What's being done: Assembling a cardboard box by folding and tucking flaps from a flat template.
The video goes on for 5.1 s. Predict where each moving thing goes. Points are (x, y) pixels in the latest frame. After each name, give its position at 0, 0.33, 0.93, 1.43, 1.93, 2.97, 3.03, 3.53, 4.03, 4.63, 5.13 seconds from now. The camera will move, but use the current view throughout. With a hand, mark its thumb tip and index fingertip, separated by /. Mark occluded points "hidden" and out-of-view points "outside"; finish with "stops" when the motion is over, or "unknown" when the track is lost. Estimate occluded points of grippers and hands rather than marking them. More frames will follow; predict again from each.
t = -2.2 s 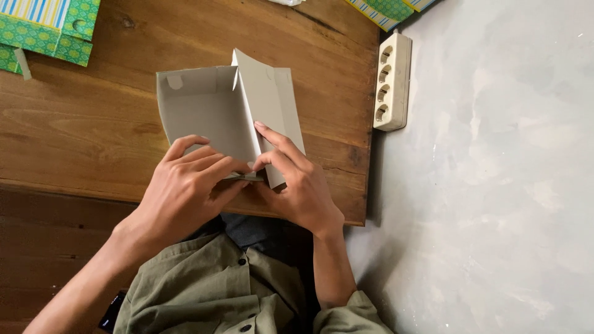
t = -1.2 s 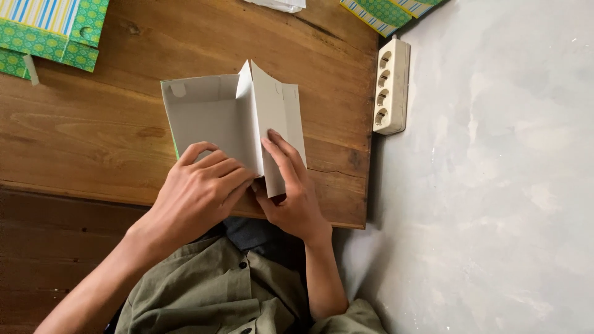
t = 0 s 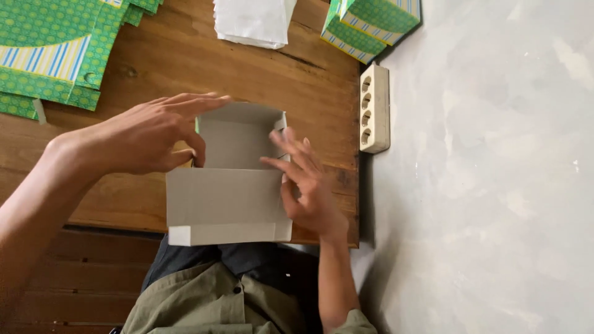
green patterned cardboard box with white interior: (234, 172) (237, 166) (211, 120) (220, 124) (218, 119) (220, 97) (218, 100) (210, 101) (205, 95) stops
left hand: (186, 152)/(196, 170) (190, 137)/(205, 154) (207, 88)/(249, 65) (207, 195)/(214, 169) (231, 172)/(223, 167) (224, 125)/(216, 126) (231, 131)/(224, 130) (230, 144)/(222, 150) (222, 134)/(226, 132) (224, 131)/(228, 131) (221, 126)/(227, 125)
right hand: (291, 175)/(264, 160) (307, 163)/(273, 150) (272, 153)/(268, 155) (262, 154)/(268, 154) (263, 156)/(259, 154) (272, 152)/(263, 150) (266, 155)/(255, 154) (222, 149)/(231, 151) (227, 137)/(227, 142) (229, 137)/(230, 138) (227, 131)/(234, 137)

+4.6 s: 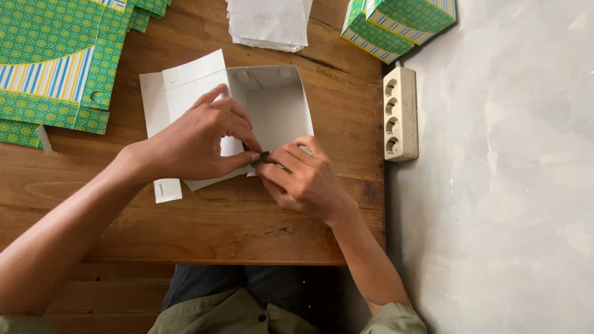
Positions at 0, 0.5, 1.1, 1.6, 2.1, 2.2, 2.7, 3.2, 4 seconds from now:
left hand: (254, 159)/(257, 158) (251, 156)/(257, 153) (254, 154)/(260, 154) (253, 154)/(260, 156) (253, 158)/(260, 157) (251, 160)/(258, 158) (254, 156)/(261, 151) (256, 154)/(258, 156) (264, 180)/(258, 158)
right hand: (260, 167)/(261, 168) (259, 162)/(268, 169) (264, 160)/(262, 165) (262, 160)/(261, 166) (263, 160)/(262, 167) (263, 161)/(262, 168) (264, 159)/(261, 163) (267, 158)/(262, 163) (265, 169)/(274, 155)

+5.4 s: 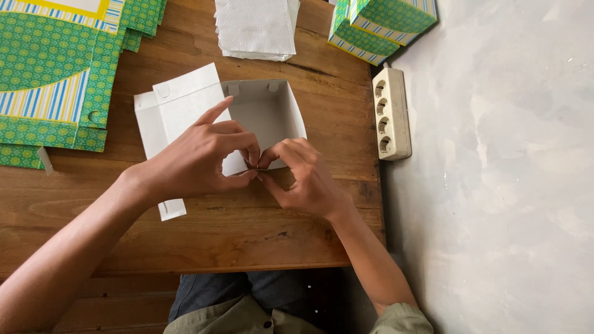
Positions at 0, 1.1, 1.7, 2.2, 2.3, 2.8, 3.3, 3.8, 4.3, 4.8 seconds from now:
green patterned cardboard box with white interior: (225, 130) (236, 151) (252, 164) (244, 163) (245, 152) (257, 148) (242, 140) (227, 139) (223, 124) (223, 120)
left hand: (255, 174)/(250, 166) (265, 216)/(240, 207) (251, 163)/(265, 145) (246, 165)/(260, 148) (251, 148)/(255, 127) (259, 142)/(258, 137) (280, 172)/(258, 188) (282, 180)/(281, 168) (259, 159)/(265, 154) (264, 150)/(261, 153)
right hand: (260, 172)/(263, 167) (307, 122)/(310, 107) (304, 120)/(297, 118) (290, 133)/(304, 100) (292, 133)/(314, 93) (302, 137)/(314, 136) (268, 171)/(296, 145) (275, 164)/(287, 145) (288, 146)/(290, 138) (290, 153)/(298, 148)

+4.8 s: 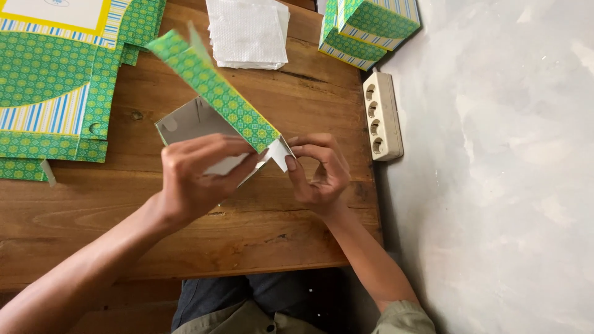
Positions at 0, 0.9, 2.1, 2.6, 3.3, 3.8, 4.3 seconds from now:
green patterned cardboard box with white interior: (221, 125) (222, 130) (217, 132) (253, 139) (280, 155) (291, 127) (296, 133)
left hand: (261, 152)/(258, 155) (267, 163)/(268, 164) (268, 159)/(269, 155) (236, 139)/(223, 123) (249, 157)/(258, 167) (259, 151)/(260, 146) (263, 156)/(267, 153)
right hand: (286, 155)/(293, 150) (281, 158)/(284, 158) (272, 162)/(276, 154) (317, 125)/(327, 121) (263, 184)/(280, 182) (288, 150)/(293, 159) (284, 157)/(287, 164)

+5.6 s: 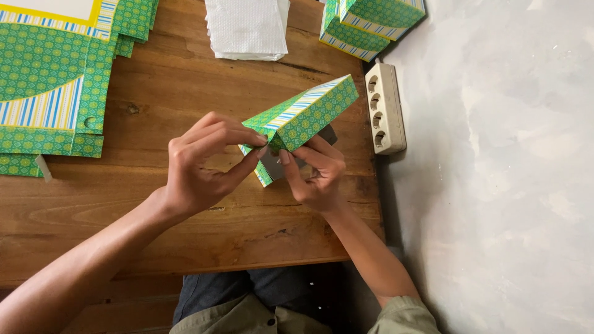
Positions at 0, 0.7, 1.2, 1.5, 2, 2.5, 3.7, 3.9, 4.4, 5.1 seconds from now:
green patterned cardboard box with white interior: (295, 128) (295, 126) (294, 125) (293, 125) (285, 115) (287, 122) (293, 125) stops

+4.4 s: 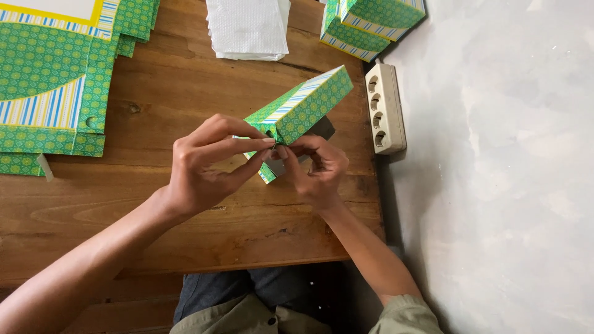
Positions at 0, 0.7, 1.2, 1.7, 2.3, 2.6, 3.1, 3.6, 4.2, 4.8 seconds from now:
left hand: (264, 147)/(268, 146) (260, 144)/(266, 148) (262, 144)/(269, 148) (262, 145)/(263, 142) (260, 143)/(262, 141) (261, 143)/(263, 142) (264, 146)/(261, 141) (258, 141)/(257, 136) (258, 142)/(257, 139) (258, 144)/(259, 141)
right hand: (277, 146)/(283, 144) (278, 146)/(287, 146) (275, 146)/(283, 146) (274, 148)/(282, 148) (276, 147)/(283, 146) (275, 147)/(280, 147) (275, 149)/(274, 149) (299, 136)/(299, 134) (309, 133)/(309, 133) (302, 132)/(281, 108)

